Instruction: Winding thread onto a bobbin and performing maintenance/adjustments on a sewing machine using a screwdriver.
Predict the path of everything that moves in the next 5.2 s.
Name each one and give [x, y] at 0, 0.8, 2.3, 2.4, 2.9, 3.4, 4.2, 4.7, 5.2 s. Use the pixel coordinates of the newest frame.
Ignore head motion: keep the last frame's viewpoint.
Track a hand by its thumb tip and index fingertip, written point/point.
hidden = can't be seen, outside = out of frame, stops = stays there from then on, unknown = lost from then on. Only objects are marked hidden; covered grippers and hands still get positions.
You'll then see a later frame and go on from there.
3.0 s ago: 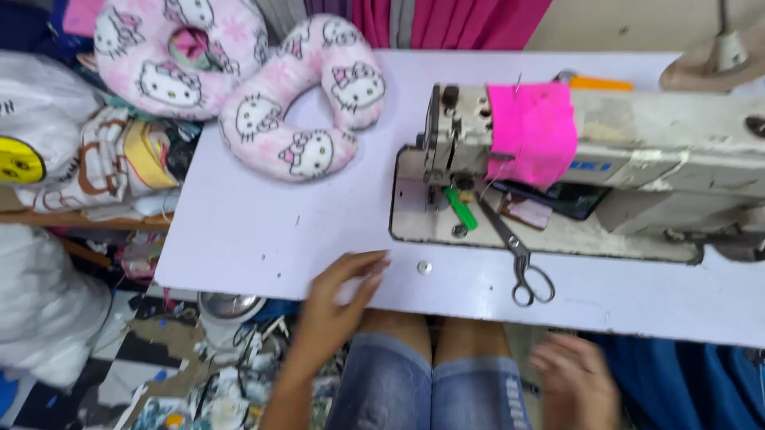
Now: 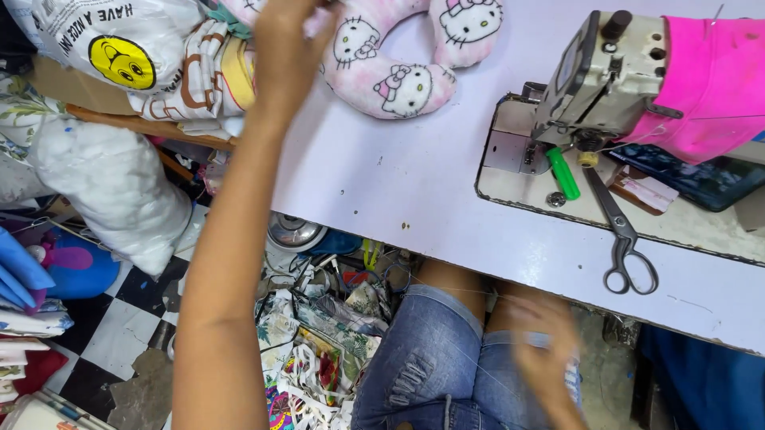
white thread: [478, 290] [488, 290] [424, 311] [416, 312] [476, 313] [499, 288] [623, 337] [620, 348] hidden
left hand: [356, 27]/[362, 8] [458, 182]/[468, 160] [353, 324]/[361, 330] [322, 323]/[330, 331] [471, 315]/[485, 292] [435, 262]/[439, 268] [412, 208]/[415, 215] [391, 186]/[393, 196] [425, 228]/[439, 239]
right hand: [522, 315]/[514, 308] [451, 304]/[434, 309] [484, 299]/[477, 305] [489, 300]/[482, 304] [476, 299]/[473, 312] [562, 314]/[554, 314] unknown

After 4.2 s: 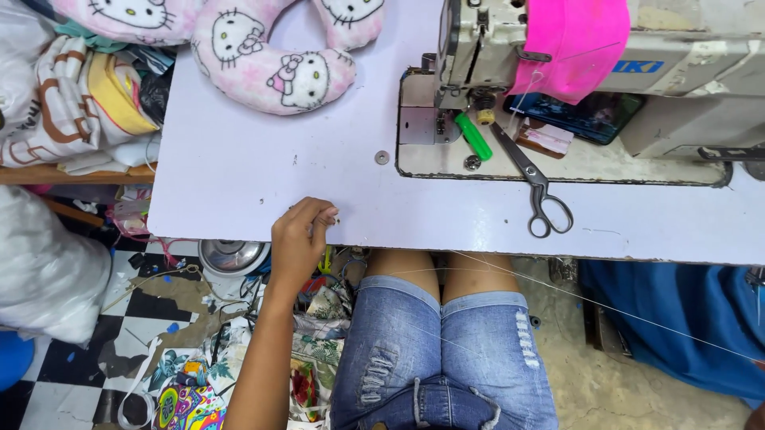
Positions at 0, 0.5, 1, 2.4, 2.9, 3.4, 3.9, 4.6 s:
green-handled screwdriver: [471, 134] [471, 134] [471, 134] outside outside outside stops
small metal bobbin: [381, 156] [381, 156] [381, 156] [720, 241] outside outside stops
white thread: [550, 287] [552, 296] hidden hidden hidden outside outside outside
left hand: [331, 209]/[337, 216] [306, 190]/[311, 201] [342, 228]/[360, 237] outside outside outside outside outside

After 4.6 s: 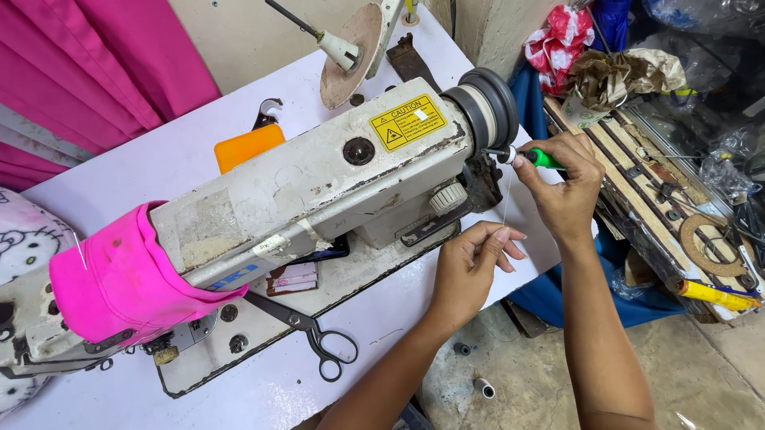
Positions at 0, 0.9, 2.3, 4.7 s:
white thread: [506, 201] [499, 226] [466, 253] [423, 285]
left hand: [502, 229]/[521, 238] [483, 286]/[507, 293] unknown

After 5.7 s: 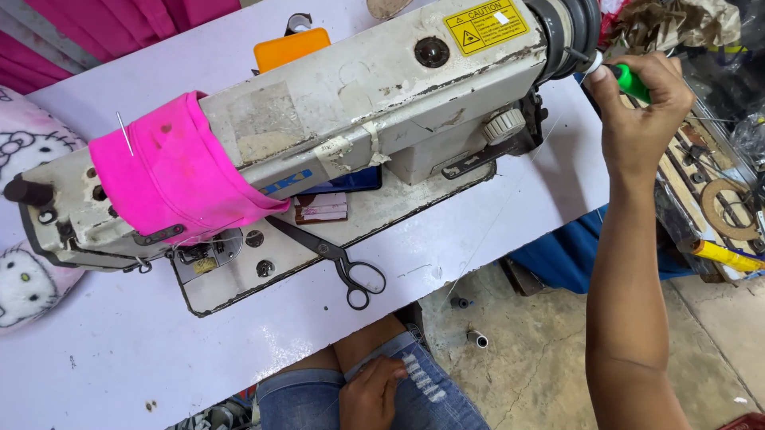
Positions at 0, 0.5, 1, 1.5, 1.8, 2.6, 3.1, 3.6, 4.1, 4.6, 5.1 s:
green-handled screwdriver: [623, 76] [621, 78] [612, 85] [531, 197] [439, 233] [414, 196] [407, 203] [402, 236] [394, 245] stops
small metal bobbin: [593, 62] [589, 65] [582, 73] [505, 192] [408, 226] [371, 210] [372, 218] [368, 244] [359, 251] stops
white thread: [452, 290] [433, 298] [410, 315] [348, 371] [300, 408] [262, 420] [265, 420] [266, 415] [260, 417] [265, 425] [288, 412]
left hand: [392, 369]/[405, 374] [359, 394]/[375, 394] [331, 418]/[351, 417] outside outside outside outside outside outside outside outside
right hand: [597, 66]/[600, 70] [591, 67]/[597, 70] [583, 73]/[591, 79] [505, 197]/[510, 189] [408, 239]/[415, 231] [380, 208]/[377, 205] [376, 217]/[372, 207] [367, 245]/[361, 241] [371, 262]/[360, 257] [297, 390]/[295, 376] [309, 376]/[311, 382]

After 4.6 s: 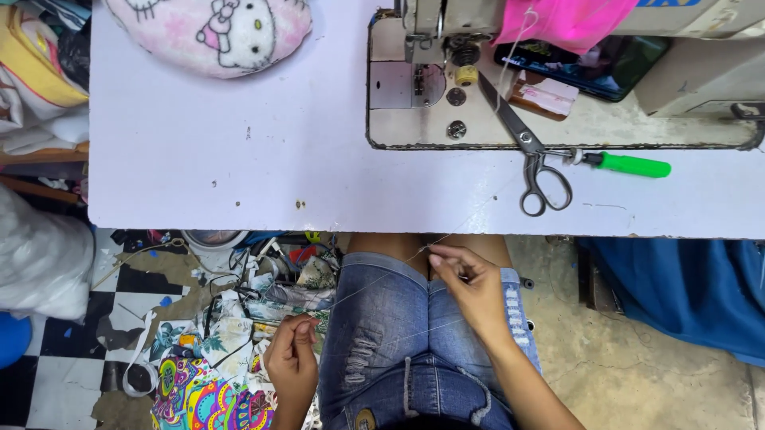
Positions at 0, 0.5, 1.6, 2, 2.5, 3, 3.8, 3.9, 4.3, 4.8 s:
white thread: [388, 275] [403, 277] [481, 296] [480, 294] [492, 283] [492, 274] [467, 268] [470, 264] [492, 262] [503, 277]
left hand: [302, 323]/[317, 322] [306, 326]/[317, 330] [476, 308]/[495, 285] [461, 294]/[493, 262] [460, 263]/[480, 233] [459, 249]/[475, 220] [408, 288]/[420, 239] [421, 295]/[440, 247] [487, 285]/[481, 218] [498, 287]/[516, 263]
right hand: [434, 260]/[432, 247] [452, 253]/[447, 260] [492, 283]/[469, 276] [496, 293]/[489, 297] [518, 296]/[507, 308] [514, 294]/[507, 286] [500, 226]/[493, 236] [496, 225]/[490, 235] [496, 225]/[490, 232] [529, 263]/[503, 267]

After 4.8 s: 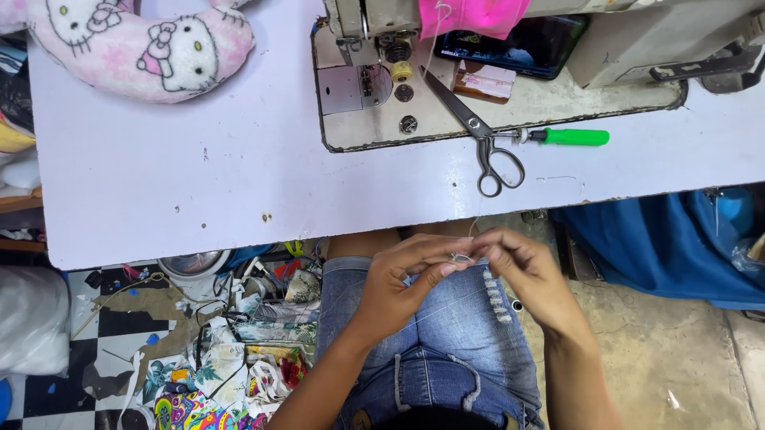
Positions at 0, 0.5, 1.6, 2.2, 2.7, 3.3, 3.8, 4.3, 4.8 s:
green-handled screwdriver: [562, 136] [562, 136] [562, 136] [562, 136] [562, 136] [562, 136] [553, 139] [742, 140] outside
small metal bobbin: [521, 135] [521, 135] [521, 135] [521, 135] [521, 135] [521, 135] [512, 142] [683, 126] outside
white thread: [461, 257] [470, 258] [446, 266] [451, 253] [413, 266] [418, 243] [426, 307] [608, 218] outside
left hand: [457, 267]/[469, 241] [455, 276]/[457, 236] [440, 287]/[446, 235] [373, 308]/[360, 252] [340, 304]/[355, 277] [342, 305]/[361, 299] [379, 313]/[391, 292] [657, 167]/[651, 135] outside
right hand: [484, 240]/[463, 248] [484, 255]/[481, 255] [463, 219]/[439, 221] [502, 179]/[484, 189] [458, 246]/[473, 240] [464, 207]/[486, 210] [546, 151]/[548, 129] [727, 144]/[720, 108] outside

